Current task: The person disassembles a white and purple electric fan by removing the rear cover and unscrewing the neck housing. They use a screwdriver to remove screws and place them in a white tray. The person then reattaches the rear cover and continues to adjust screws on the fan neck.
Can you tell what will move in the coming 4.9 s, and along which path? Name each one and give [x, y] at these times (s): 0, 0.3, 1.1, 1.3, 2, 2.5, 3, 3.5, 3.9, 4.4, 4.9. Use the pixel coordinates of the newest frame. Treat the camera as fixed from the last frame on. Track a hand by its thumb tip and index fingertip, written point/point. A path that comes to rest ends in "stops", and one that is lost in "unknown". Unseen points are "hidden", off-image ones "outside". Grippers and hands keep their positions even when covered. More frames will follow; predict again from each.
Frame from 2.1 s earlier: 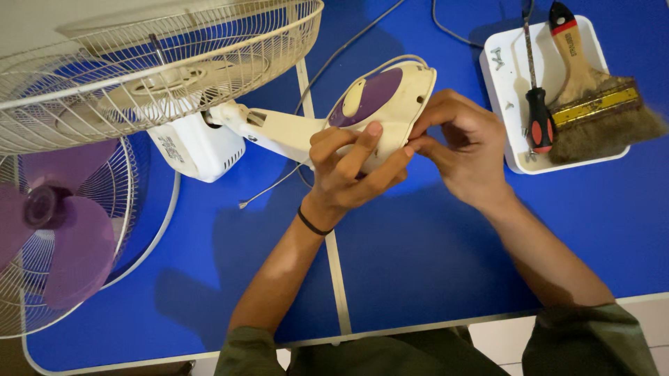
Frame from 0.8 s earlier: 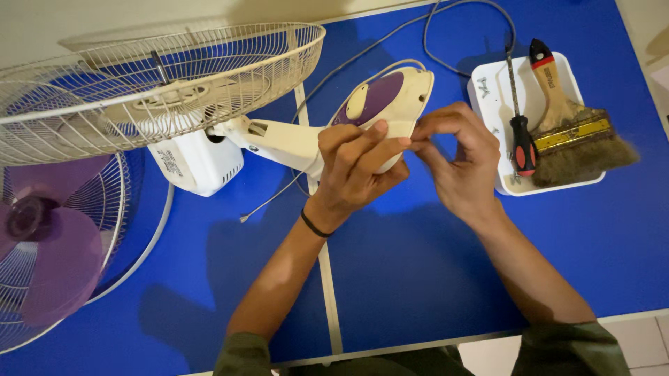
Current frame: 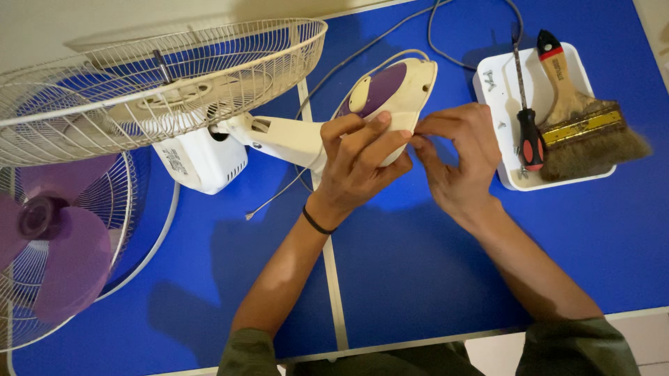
white and purple electric fan body with wire guard: [233, 125] [234, 124] [237, 122] [239, 118] [266, 103] [276, 102] [256, 108] [252, 109] [251, 111] [245, 115] [234, 123]
screwdriver with black and red handle: [525, 114] [525, 114] [525, 114] [525, 114] [535, 103] [537, 105] [499, 155] [504, 156] [521, 150] [516, 142] [515, 144]
left hand: [401, 140]/[406, 133] [400, 140]/[408, 133] [402, 138]/[417, 137] [405, 137]/[420, 134] [411, 142]/[411, 148] [405, 136]/[396, 142] [407, 133]/[399, 133] [405, 132]/[403, 130] [408, 134]/[405, 129] [402, 134]/[402, 127] [401, 132]/[397, 123]
right hand: [411, 133]/[425, 128] [414, 131]/[426, 124] [409, 132]/[415, 121] [410, 142]/[416, 123] [526, 130]/[550, 105] [535, 127]/[554, 108] [516, 165]/[523, 147] [521, 167]/[529, 151] [542, 166]/[575, 144] [583, 128]/[575, 118] [561, 167]/[587, 129]

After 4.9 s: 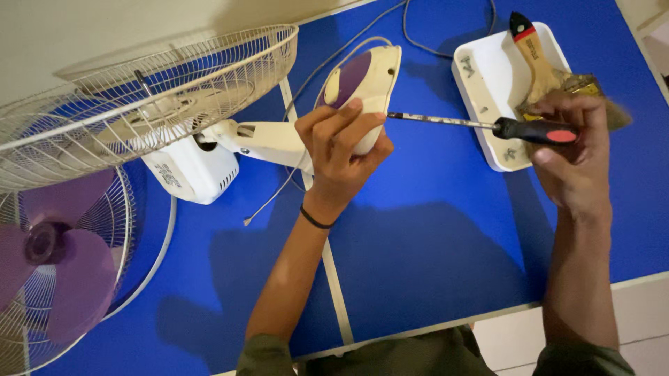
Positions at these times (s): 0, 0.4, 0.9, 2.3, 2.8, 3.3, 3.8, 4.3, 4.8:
right hand: [543, 146]/[565, 107] [548, 133]/[556, 116] [535, 161]/[565, 131] [569, 138]/[549, 128] [559, 138]/[552, 128] [550, 135]/[552, 127] [550, 148]/[549, 129] [554, 147]/[550, 130] [563, 143]/[549, 128]

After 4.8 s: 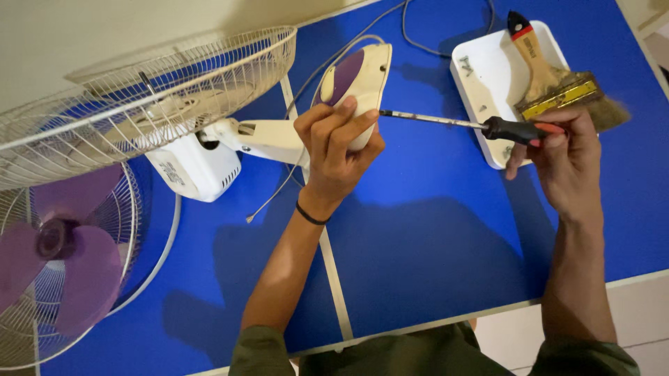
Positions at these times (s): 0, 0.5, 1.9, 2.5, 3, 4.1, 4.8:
white and purple electric fan body with wire guard: [222, 131] [222, 130] [237, 128] [233, 133] [236, 130] [232, 131] [229, 132]
screwdriver with black and red handle: [486, 127] [485, 127] [490, 116] [486, 115] [492, 114] [485, 127] [482, 127]
right hand: [556, 135]/[543, 121] [539, 138]/[546, 125] [552, 129]/[563, 110] [552, 127]/[560, 106] [556, 128]/[560, 111] [551, 129]/[544, 121] [527, 144]/[546, 124]

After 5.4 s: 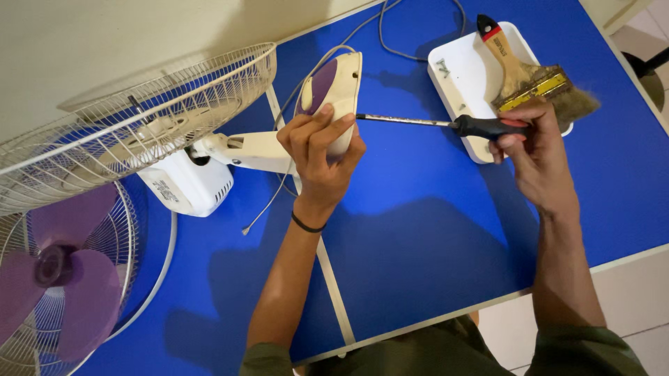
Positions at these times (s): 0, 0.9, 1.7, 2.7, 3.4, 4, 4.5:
screwdriver with black and red handle: [456, 125] [459, 127] [461, 128] [457, 125] [457, 123] [463, 126] [564, 118]
left hand: [361, 128]/[349, 119] [359, 128]/[348, 118] [358, 126]/[343, 114] [353, 130]/[355, 121] [356, 130]/[360, 124] [359, 129]/[364, 125] [437, 162]/[452, 155]
right hand: [503, 132]/[508, 121] [492, 141]/[504, 123] [508, 132]/[506, 130] [500, 134]/[504, 120] [505, 129]/[505, 113] [508, 136]/[508, 117] [643, 96]/[621, 88]

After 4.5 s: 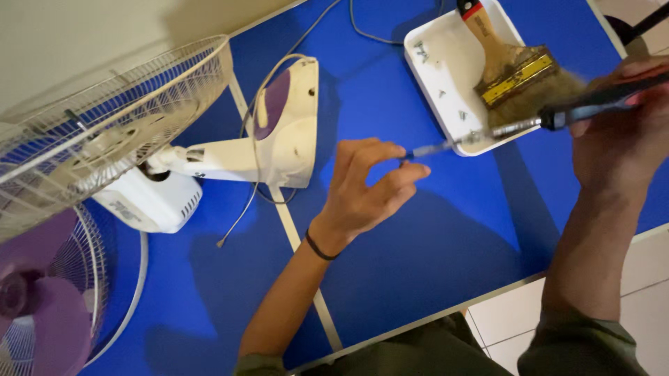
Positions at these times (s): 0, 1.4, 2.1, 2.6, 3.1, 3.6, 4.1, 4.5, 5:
screwdriver with black and red handle: [544, 120] [536, 139] [537, 139] [526, 133] [475, 107] [458, 88] [365, 148] [383, 165] [380, 163]
small metal screw: hidden hidden hidden hidden [433, 112] [401, 116] [330, 156] hidden hidden
left hand: [410, 176]/[422, 172] [452, 129]/[453, 109] [453, 129]/[451, 111] [444, 121]/[445, 97] [432, 125]/[430, 106] [420, 170]/[402, 87] [266, 179]/[255, 168] [302, 192]/[252, 173] [301, 191]/[264, 164]
right hand: [627, 97]/[604, 86] [473, 122]/[471, 112] [470, 117]/[470, 109] [464, 117]/[475, 104] [442, 117]/[443, 107] [413, 112]/[416, 98] [341, 165]/[338, 153] [331, 182]/[318, 167] [325, 183]/[318, 169]

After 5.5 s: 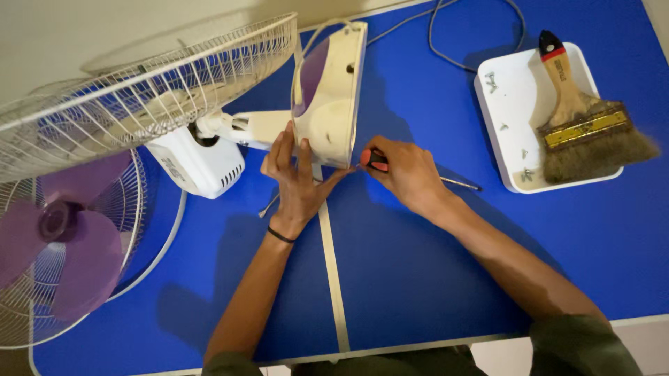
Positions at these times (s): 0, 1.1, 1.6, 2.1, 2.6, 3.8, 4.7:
left hand: [351, 167]/[304, 138] [352, 168]/[314, 145] stops
right hand: [365, 166]/[371, 154] [364, 169]/[367, 142] [366, 168]/[370, 146] [364, 168]/[372, 150] [363, 168]/[370, 149] [367, 168]/[373, 146] [366, 163]/[367, 136]

